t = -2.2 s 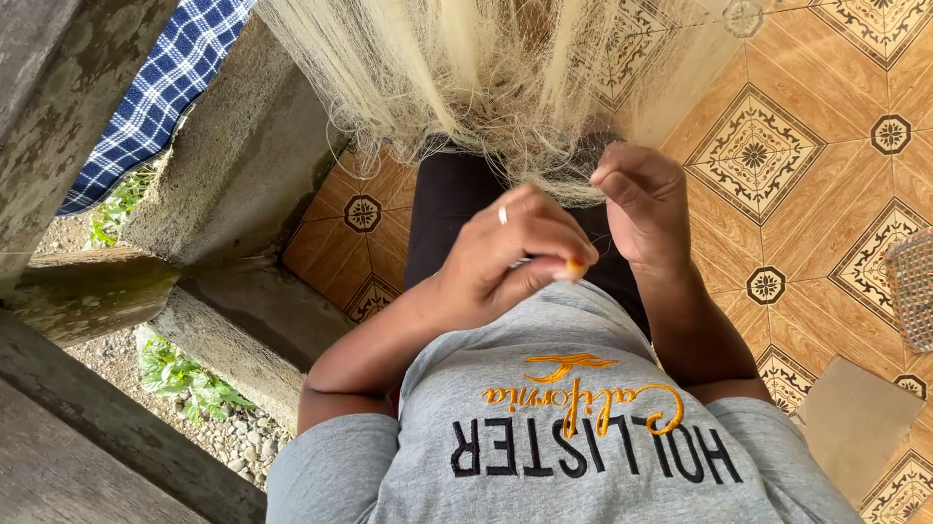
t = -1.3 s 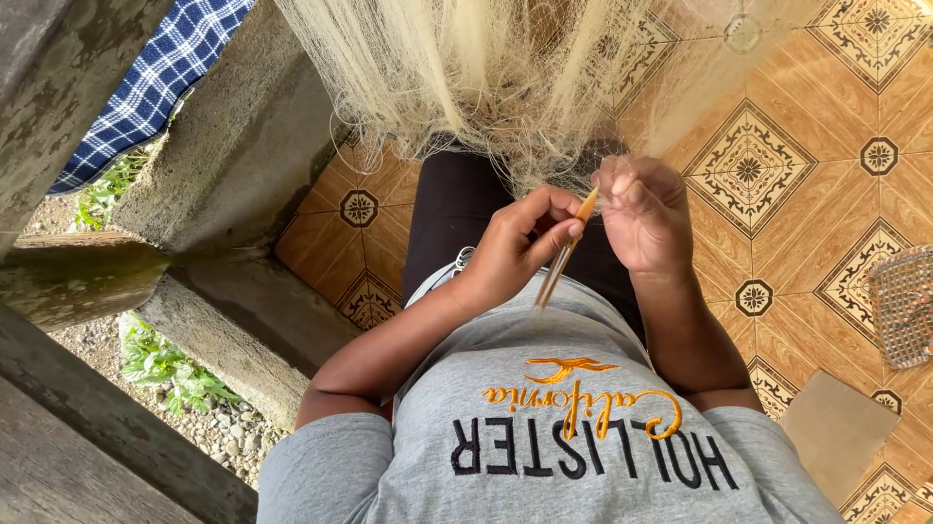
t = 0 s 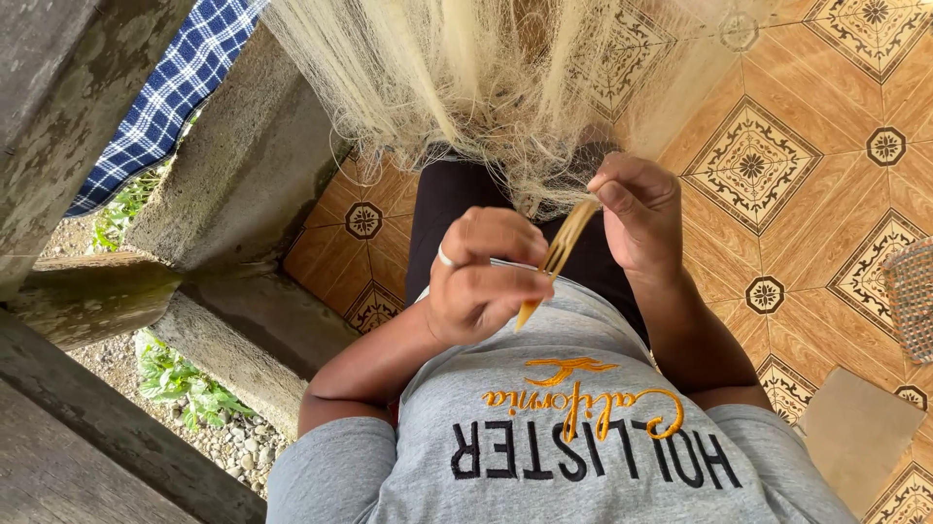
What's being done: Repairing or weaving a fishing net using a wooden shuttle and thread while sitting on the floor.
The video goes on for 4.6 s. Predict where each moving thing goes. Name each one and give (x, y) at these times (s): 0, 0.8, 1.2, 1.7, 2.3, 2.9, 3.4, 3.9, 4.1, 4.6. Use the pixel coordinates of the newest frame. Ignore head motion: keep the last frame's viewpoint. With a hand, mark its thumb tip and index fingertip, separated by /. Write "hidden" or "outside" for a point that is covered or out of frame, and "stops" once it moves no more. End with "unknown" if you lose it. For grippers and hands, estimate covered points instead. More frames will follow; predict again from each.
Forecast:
wooden netting shuttle: (554, 262) (517, 226) (527, 253) (496, 234) (501, 213) (528, 222) (539, 233) (544, 233) (544, 221) (516, 212)
left hand: (535, 303)/(551, 287) (531, 223)/(538, 208) (567, 251)/(569, 244) (536, 225)/(553, 231) (539, 198)/(554, 197) (564, 215)/(570, 198) (555, 208)/(561, 200) (556, 208)/(565, 197) (550, 198)/(561, 187) (572, 230)/(564, 213)
right hand: (603, 189)/(596, 191) (577, 192)/(580, 183) (574, 197)/(577, 188) (579, 207)/(579, 201) (575, 216)/(579, 210) (577, 223)/(582, 218) stops

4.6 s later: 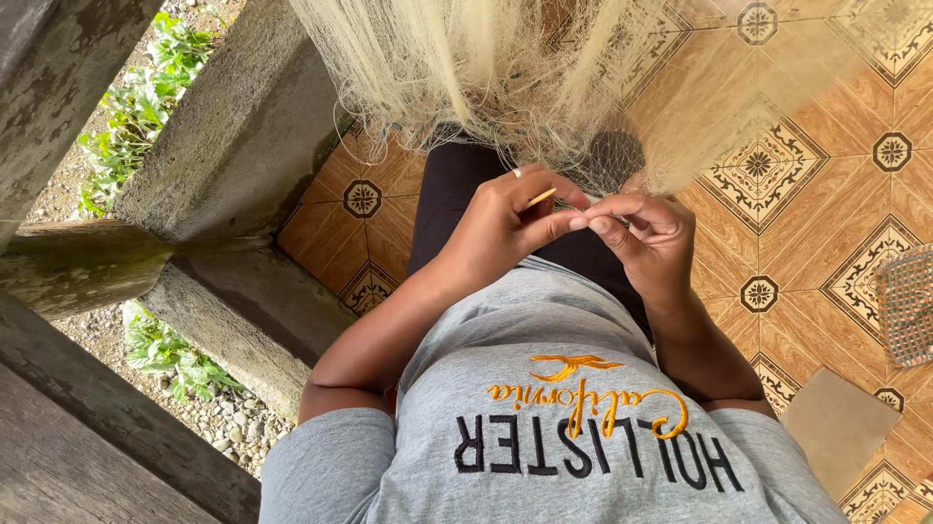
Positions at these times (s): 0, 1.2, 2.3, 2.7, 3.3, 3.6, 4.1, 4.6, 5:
wooden netting shuttle: (531, 202) (526, 199) (556, 197) (545, 173) (545, 178) (547, 181) (523, 213) (543, 197) (534, 210)
left hand: (588, 224)/(580, 206) (593, 187)/(592, 188) (613, 186)/(613, 191) (597, 167)/(589, 170) (604, 183)/(596, 187) (605, 187)/(595, 186) (547, 192)/(553, 169) (552, 193)/(584, 160) (560, 198)/(568, 189)
right hand: (588, 223)/(593, 218) (623, 207)/(620, 199) (622, 215)/(622, 213) (603, 247)/(600, 252) (614, 207)/(605, 192) (595, 202)/(599, 187) (607, 190)/(610, 185) (601, 201)/(606, 196) (595, 211)/(599, 205)

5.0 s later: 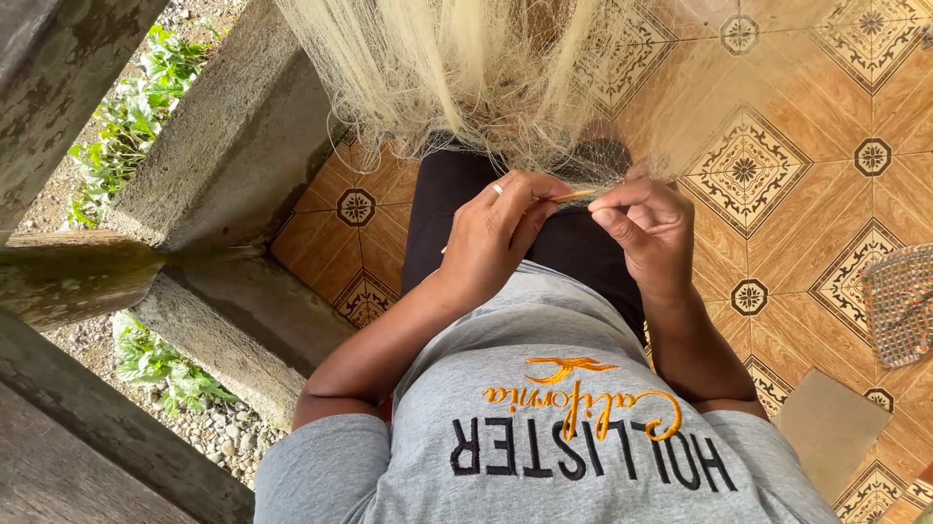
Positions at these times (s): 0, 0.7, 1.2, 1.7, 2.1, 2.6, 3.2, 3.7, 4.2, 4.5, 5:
wooden netting shuttle: (528, 214) (539, 218) (557, 213) (559, 214) (555, 193) (552, 193) (616, 293) (583, 332) (506, 247) (449, 182) (509, 222)
left hand: (553, 202)/(560, 193) (573, 210)/(575, 207) (615, 219)/(627, 187) (610, 219)/(627, 192) (608, 219)/(626, 211) (590, 217)/(612, 220) (649, 369)/(649, 385) (591, 352)/(614, 347) (488, 262)/(475, 265) (405, 201)/(378, 202) (500, 192)/(498, 169)
right hand: (588, 215)/(592, 209) (590, 218)/(593, 207) (592, 219)/(600, 221) (586, 209)/(598, 225) (585, 211)/(591, 206) (578, 203)/(580, 195) (595, 181)/(596, 180) (611, 184)/(610, 183) (608, 201)/(607, 196) (616, 209)/(615, 200) (625, 210)/(627, 205)

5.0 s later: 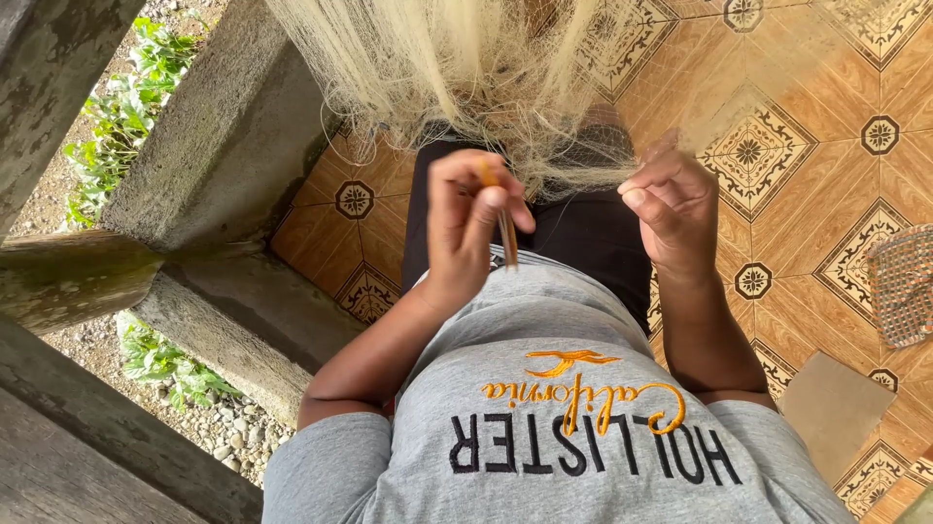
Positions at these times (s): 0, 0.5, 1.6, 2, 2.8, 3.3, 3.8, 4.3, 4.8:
wooden netting shuttle: (501, 215) (537, 223) (545, 263) (544, 263) (500, 212) (497, 206) (503, 193) (514, 191) (523, 198)
left hand: (491, 184)/(489, 161) (574, 231)/(572, 224) (575, 262)/(561, 271) (568, 264)/(556, 270) (525, 207)/(528, 230) (510, 171)/(525, 201) (529, 182)/(542, 202) (570, 206)/(558, 180) (587, 211)/(589, 193)
right hand: (621, 198)/(624, 193) (601, 201)/(606, 192) (600, 200)/(606, 191) (603, 201)/(608, 192) (594, 204)/(598, 197) (592, 213)/(594, 209) (589, 220)/(591, 214) stops

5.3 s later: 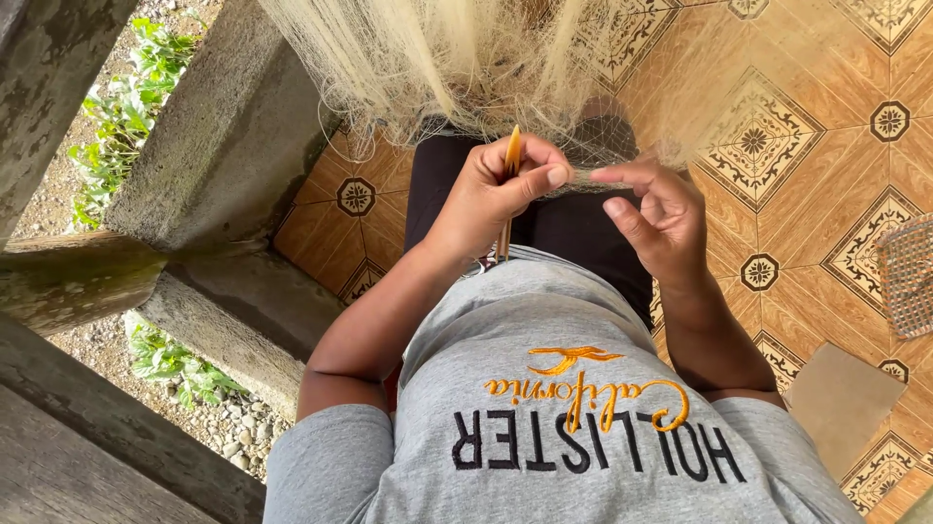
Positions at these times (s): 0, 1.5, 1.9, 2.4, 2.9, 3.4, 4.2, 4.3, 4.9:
wooden netting shuttle: (507, 192) (500, 192) (491, 184) (523, 183) (538, 188) (542, 176) (542, 181) (544, 182) (541, 188)
cream fishing net: (515, 80) (464, 63) (500, 62) (521, 54) (528, 57) stops
left hand: (563, 173)/(564, 169) (549, 204)/(545, 206) (545, 182)/(541, 181) (578, 181)/(571, 177) (593, 184)/(586, 180) (597, 186)/(588, 182) (601, 185)/(595, 181) (601, 186)/(595, 182) (563, 177)/(572, 154)
right hand: (608, 202)/(599, 179) (549, 146)/(560, 106) (642, 135)/(649, 62) (639, 157)/(652, 148) (629, 194)/(676, 183) (646, 173)/(628, 177) (604, 194)/(612, 176) (603, 188)/(612, 176) (609, 186)/(616, 174)

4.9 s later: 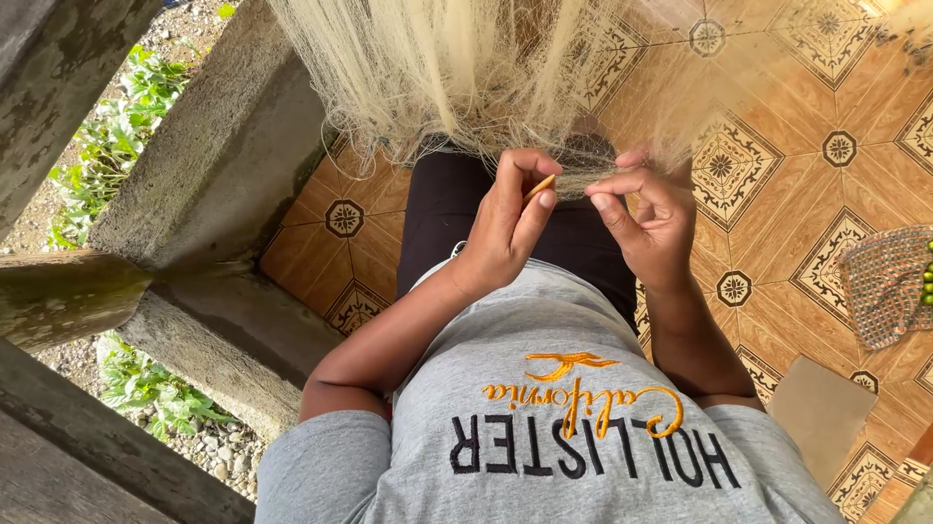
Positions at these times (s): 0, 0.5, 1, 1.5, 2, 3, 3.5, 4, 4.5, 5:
wooden netting shuttle: (526, 201) (509, 200) (481, 216) (481, 178) (509, 205) (563, 212) (636, 252) (642, 311) (594, 304) (579, 282)
left hand: (547, 190)/(555, 168) (520, 192)/(557, 159) (493, 197)/(509, 168) (483, 179)/(492, 167) (554, 197)/(582, 186) (604, 211)/(621, 205) (664, 311)/(649, 316) (652, 383)/(658, 384) (611, 313)/(622, 300) (600, 294)/(607, 279)
right hand: (591, 199)/(597, 188) (597, 192)/(595, 191) (634, 186)/(633, 180) (619, 195)/(621, 189) (594, 201)/(596, 199) (580, 216)/(587, 209) (580, 205)/(587, 198) (604, 191)/(599, 188) (620, 183)/(615, 180) (619, 188)/(614, 186)

